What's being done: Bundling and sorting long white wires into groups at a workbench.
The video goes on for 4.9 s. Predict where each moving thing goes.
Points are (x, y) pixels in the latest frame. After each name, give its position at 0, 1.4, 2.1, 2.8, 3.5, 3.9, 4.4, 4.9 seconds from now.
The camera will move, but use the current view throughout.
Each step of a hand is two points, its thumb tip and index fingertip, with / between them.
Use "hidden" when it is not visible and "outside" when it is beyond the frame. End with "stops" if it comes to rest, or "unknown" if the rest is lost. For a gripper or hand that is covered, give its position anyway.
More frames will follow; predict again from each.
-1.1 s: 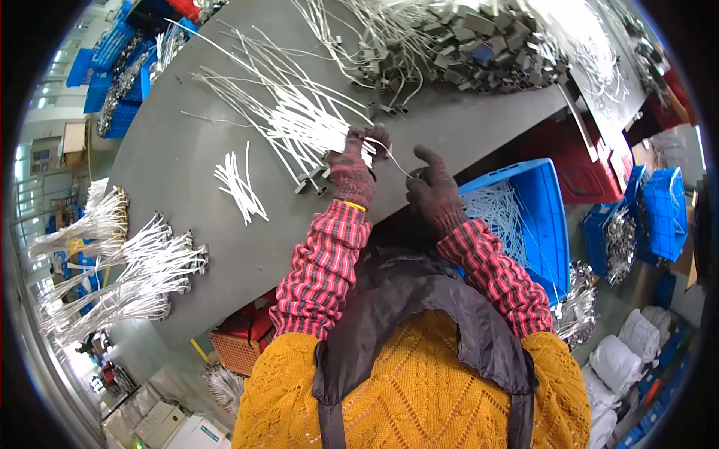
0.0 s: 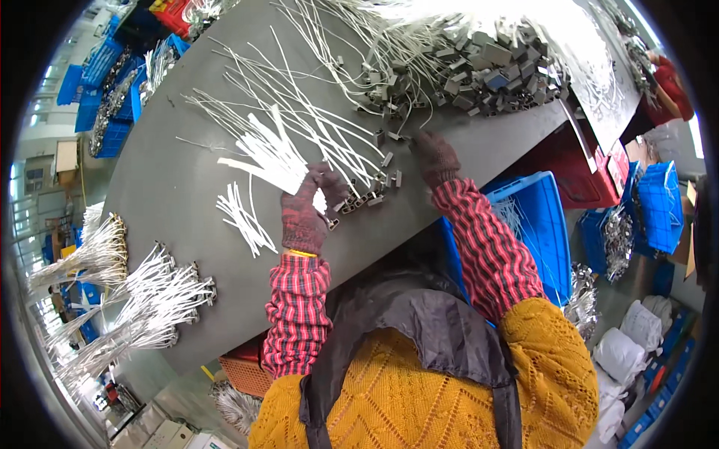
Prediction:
bunch of short white sleeves: (279, 159) (326, 164) (281, 170) (193, 180) (237, 214) (210, 219) (223, 221) (223, 221)
bunch of long white wires with metal ends: (315, 123) (315, 123) (315, 123) (315, 123) (315, 123) (315, 123) (315, 123) (265, 134)
long white wire with metal end: hidden hidden (349, 217) (274, 184) (280, 175) (286, 168) hidden hidden
left hand: (315, 172)/(324, 170) (377, 151)/(389, 147) (338, 179)/(345, 175) (226, 167)/(238, 159) (275, 224)/(283, 223) (230, 239)/(233, 246) (259, 203)/(264, 196) (341, 180)/(339, 176)
right hand: (413, 151)/(414, 135) (542, 305)/(544, 295) (413, 237)/(407, 223) (398, 260)/(395, 255) (358, 234)/(354, 203) (386, 164)/(385, 145) (323, 114)/(338, 101) (310, 167)/(323, 161)

